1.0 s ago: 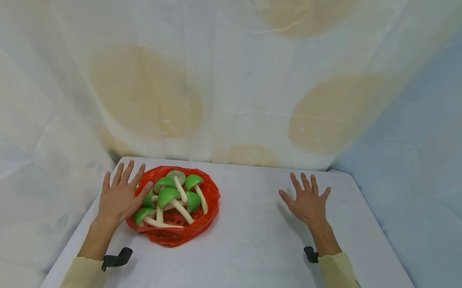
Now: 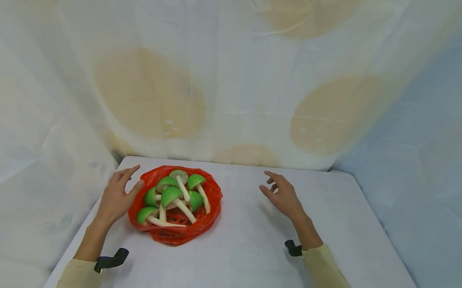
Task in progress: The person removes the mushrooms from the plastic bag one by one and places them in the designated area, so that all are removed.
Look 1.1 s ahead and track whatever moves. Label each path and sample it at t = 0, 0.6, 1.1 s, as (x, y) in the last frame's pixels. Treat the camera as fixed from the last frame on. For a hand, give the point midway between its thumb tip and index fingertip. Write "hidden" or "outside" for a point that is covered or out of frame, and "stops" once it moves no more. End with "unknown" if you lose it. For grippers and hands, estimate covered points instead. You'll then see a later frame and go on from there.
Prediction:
left hand: (143, 175) (140, 180) (141, 184)
right hand: (263, 180) (228, 182) (212, 190)

